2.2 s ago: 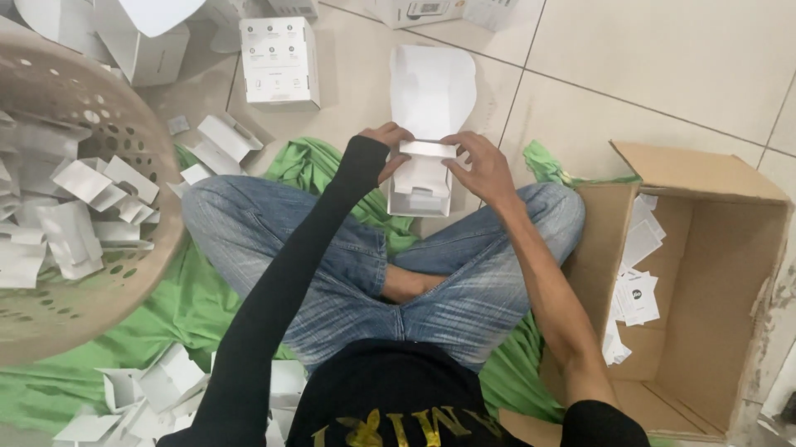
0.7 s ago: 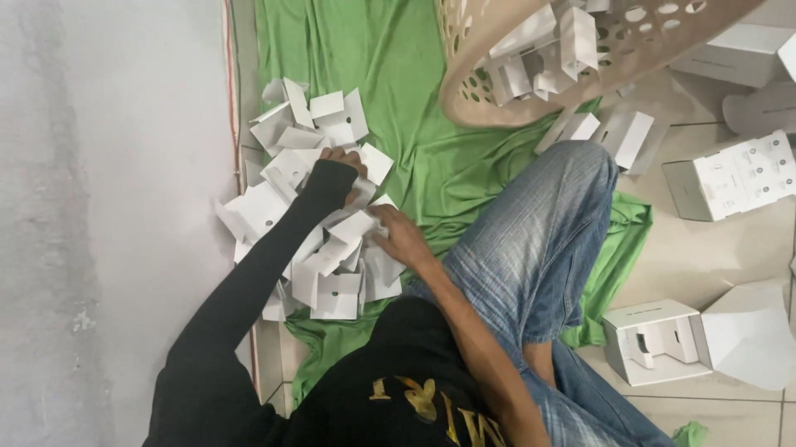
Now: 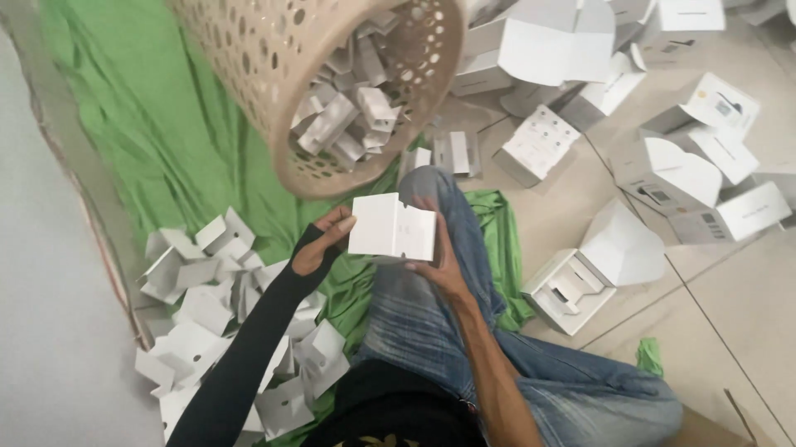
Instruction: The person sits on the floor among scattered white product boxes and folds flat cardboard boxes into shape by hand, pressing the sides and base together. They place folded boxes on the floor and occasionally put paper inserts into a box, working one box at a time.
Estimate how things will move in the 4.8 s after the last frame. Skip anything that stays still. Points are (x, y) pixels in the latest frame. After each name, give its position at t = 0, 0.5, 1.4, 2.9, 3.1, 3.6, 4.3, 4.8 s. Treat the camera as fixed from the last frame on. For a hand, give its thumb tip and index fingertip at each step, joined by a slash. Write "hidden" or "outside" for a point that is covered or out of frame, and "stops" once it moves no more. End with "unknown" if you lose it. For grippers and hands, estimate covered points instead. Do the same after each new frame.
white product box: (570, 292) (570, 292) (570, 292) (609, 300) (584, 301) (598, 290) (594, 284) (586, 294)
white cardboard tray insert with hole: (393, 228) (588, 298) (610, 301) hidden hidden hidden hidden hidden
left hand: (351, 221)/(359, 225) (539, 295)/(564, 245) (580, 295)/(605, 266) (586, 292)/(627, 252) (548, 274)/(560, 249) (553, 297)/(575, 264) (559, 286)/(560, 263) (567, 295)/(561, 274)
right hand: (403, 270)/(427, 201) (596, 338)/(633, 286) (614, 334)/(646, 304) (620, 323)/(662, 298) (649, 342)/(647, 322) (595, 329)/(627, 320) (582, 323)/(611, 322) (588, 322)/(579, 337)

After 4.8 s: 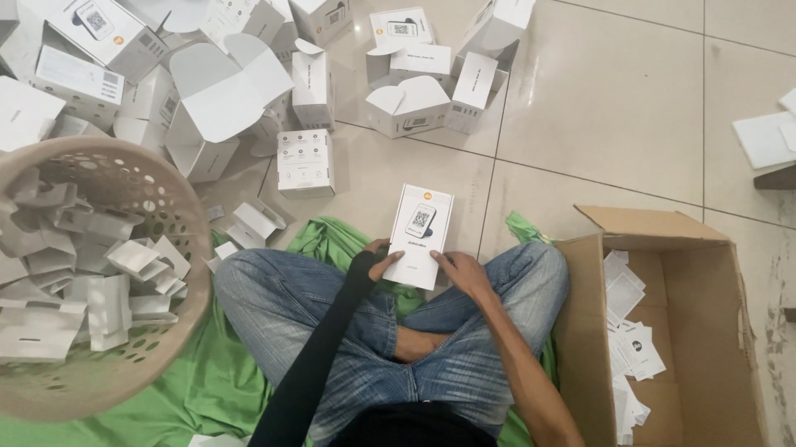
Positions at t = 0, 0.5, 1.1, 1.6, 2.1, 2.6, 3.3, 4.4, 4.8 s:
white product box: (418, 233) (421, 220) (435, 231) (428, 244) (484, 40) hidden hidden hidden hidden
white product box: (473, 91) (473, 91) (473, 91) (473, 91) (473, 91) (473, 91) (478, 81) (418, 234) (412, 244)
left hand: (400, 253)/(389, 238) (407, 250)/(388, 223) (417, 209)/(400, 215) (409, 275)/(397, 254) (457, 136)/(438, 81) (419, 238)/(411, 204) (467, 130)/(462, 96) (398, 261)/(389, 240) (423, 268)/(416, 237)
right hand: (433, 254)/(445, 264) (438, 249)/(450, 234) (452, 225)/(455, 213) (455, 247)/(462, 239) (558, 89)/(544, 75) (424, 247)/(415, 243) (486, 116)/(491, 103) (450, 242)/(449, 226) (541, 291)/(558, 260)

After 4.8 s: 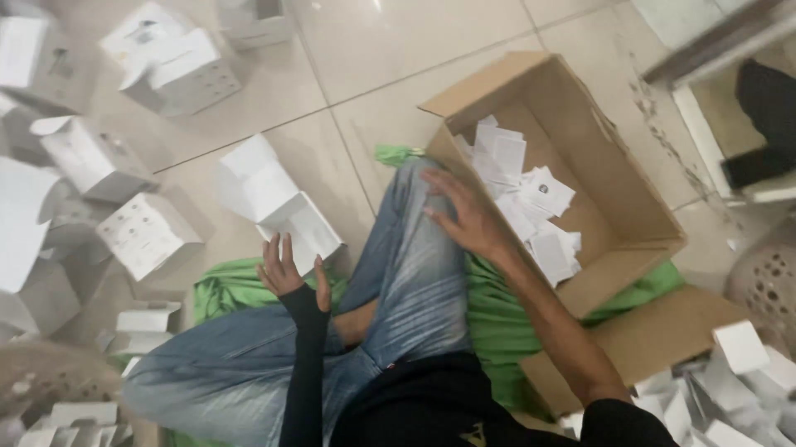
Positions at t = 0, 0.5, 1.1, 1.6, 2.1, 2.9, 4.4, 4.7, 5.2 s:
white product box: (302, 233) (302, 233) (302, 233) (302, 233) (302, 233) (302, 233) (315, 245) (333, 237) (302, 241)
white Jio booklet: hidden (546, 205) (543, 147) (579, 157) (525, 159) (538, 163) (330, 237) (335, 229) (288, 238)
paper leaflet with QR code: hidden hidden hidden hidden (548, 200) (568, 177) hidden hidden hidden
left hand: (317, 258)/(287, 236) (516, 188)/(534, 164) (532, 152)/(532, 147) (540, 143)/(532, 135) (523, 164)/(518, 152) (543, 161)/(542, 161) (333, 238)/(314, 229) (333, 229)/(317, 231) (243, 278)/(195, 262)
right hand: (426, 213)/(424, 176) (547, 223)/(558, 188) (567, 218)/(570, 211) (585, 176)/(583, 177) (545, 215)/(564, 180) (581, 175)/(578, 175) (338, 241)/(327, 211) (351, 241)/(341, 210) (252, 250)/(234, 228)

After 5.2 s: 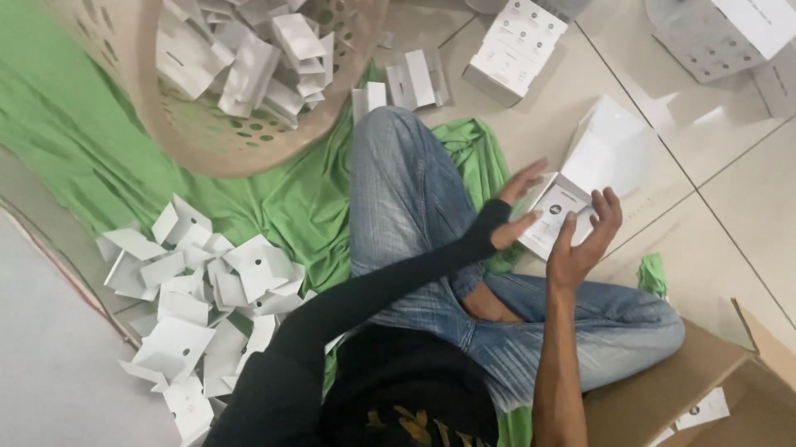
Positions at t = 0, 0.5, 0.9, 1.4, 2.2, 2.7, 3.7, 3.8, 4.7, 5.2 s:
narrow white cardboard insert: (417, 78) (399, 61) (477, 87) (545, 221) (532, 212) (558, 216) (558, 216) (558, 216) hidden hidden
white cardboard tray insert with hole: (261, 267) (261, 267) (261, 267) (261, 267) (261, 267) (261, 267) (477, 284) (507, 273) (571, 229) (563, 229)
left hand: (535, 215)/(540, 161) (416, 72)/(377, 27) (459, 105)/(445, 22) (548, 221)/(557, 204) (506, 224)/(518, 206) (197, 281)/(164, 250) (455, 322)/(474, 254) (491, 298)/(508, 233) (552, 230)/(575, 188) (550, 234)/(575, 189)
right hand: (569, 215)/(596, 193) (405, 91)/(418, 61) (504, 129)/(537, 87) (582, 245)/(595, 224) (547, 214)/(551, 196) (231, 277)/(205, 243) (529, 277)/(493, 258) (602, 311)/(564, 267) (596, 270)/(630, 229) (580, 263)/(613, 225)

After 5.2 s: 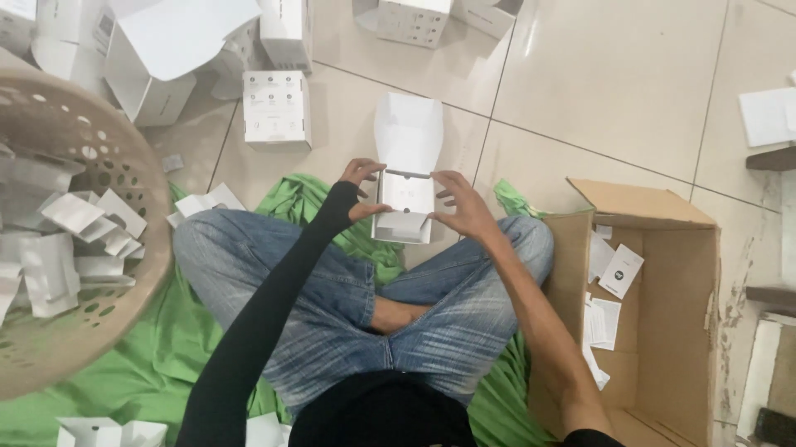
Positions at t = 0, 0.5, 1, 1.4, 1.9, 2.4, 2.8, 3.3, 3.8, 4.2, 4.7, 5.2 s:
white product box: (403, 223) (411, 199) (412, 187) (413, 197) (411, 195) (407, 204) (407, 207) (422, 170) (419, 211) outside hidden hidden
left hand: (390, 212)/(384, 165) (395, 187)/(385, 154) (399, 166)/(388, 131) (391, 186)/(383, 148) (355, 192)/(352, 148) (387, 224)/(373, 188) (383, 236)/(373, 206) (408, 169)/(387, 133) (406, 209)/(382, 198) outside (388, 211)/(387, 189) (228, 121)/(194, 93)
right hand: (431, 218)/(432, 173) (425, 184)/(444, 151) (430, 167)/(443, 145) (435, 195)/(436, 163) (446, 218)/(454, 171) (425, 234)/(441, 201) (420, 248)/(433, 221) (446, 172)/(464, 148) (444, 203)/(454, 185) (676, 21)/outside (420, 212)/(404, 211) (315, 117)/(309, 100)

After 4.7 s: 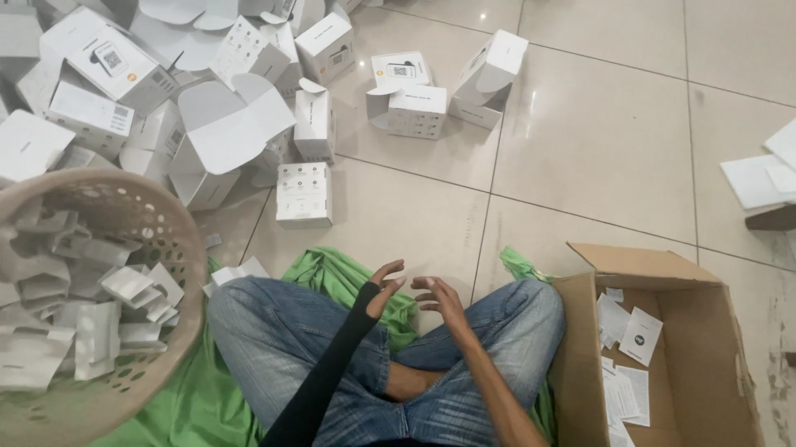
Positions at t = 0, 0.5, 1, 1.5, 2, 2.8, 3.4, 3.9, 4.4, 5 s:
white product box: (303, 194) (303, 194) (323, 193) (393, 245) (431, 285) (413, 262) (414, 265) (422, 276) stops
left hand: (402, 279)/(400, 260) (269, 205)/(244, 184) (306, 229)/(302, 217) (368, 272)/(355, 245) (408, 254)/(397, 223) (385, 263)/(375, 250) (383, 260)/(384, 254) (386, 240)/(387, 231) (409, 317)/(414, 277) (396, 278)/(402, 263)
right hand: (431, 279)/(417, 280) (340, 200)/(335, 187) (351, 217)/(353, 196) (429, 263)/(430, 239) (449, 264)/(444, 249) (433, 278)/(452, 262) (435, 287)/(444, 278) (446, 288)/(443, 281) (429, 318)/(423, 288) (428, 321)/(425, 290)

